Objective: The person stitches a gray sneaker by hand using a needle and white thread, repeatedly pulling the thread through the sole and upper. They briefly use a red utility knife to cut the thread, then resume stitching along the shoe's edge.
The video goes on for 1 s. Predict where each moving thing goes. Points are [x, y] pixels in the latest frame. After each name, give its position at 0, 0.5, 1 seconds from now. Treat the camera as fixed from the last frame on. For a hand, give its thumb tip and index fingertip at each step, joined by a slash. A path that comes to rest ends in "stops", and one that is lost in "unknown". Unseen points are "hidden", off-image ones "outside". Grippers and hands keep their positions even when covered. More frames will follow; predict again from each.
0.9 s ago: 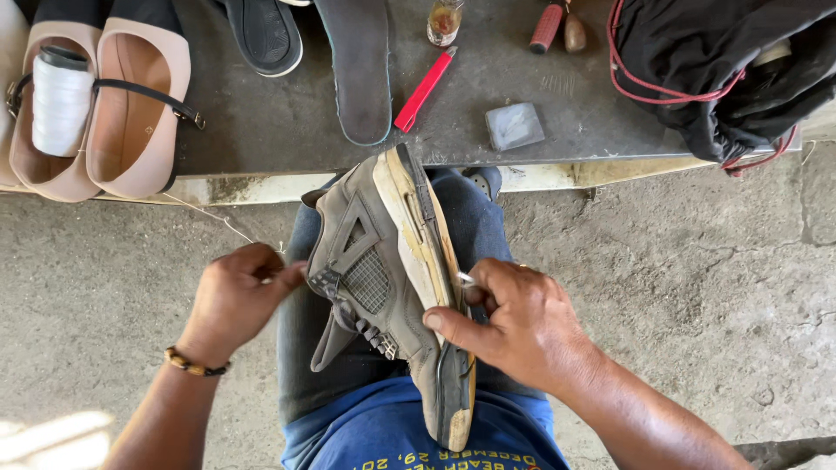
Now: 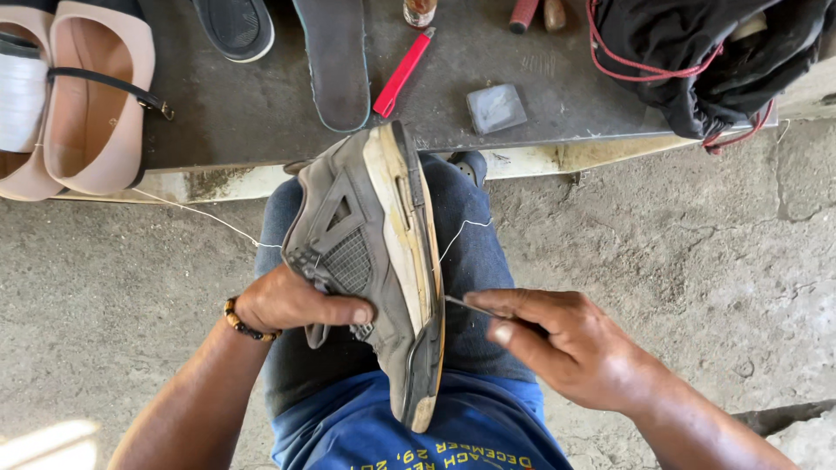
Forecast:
stitching needle (awl): [475, 307] [469, 302] [465, 289]
left hand: [369, 329]/[386, 268] [367, 334]/[375, 252] [394, 334]/[404, 284]
right hand: [501, 338]/[477, 310] [489, 325]/[464, 299] [491, 305]/[457, 293]

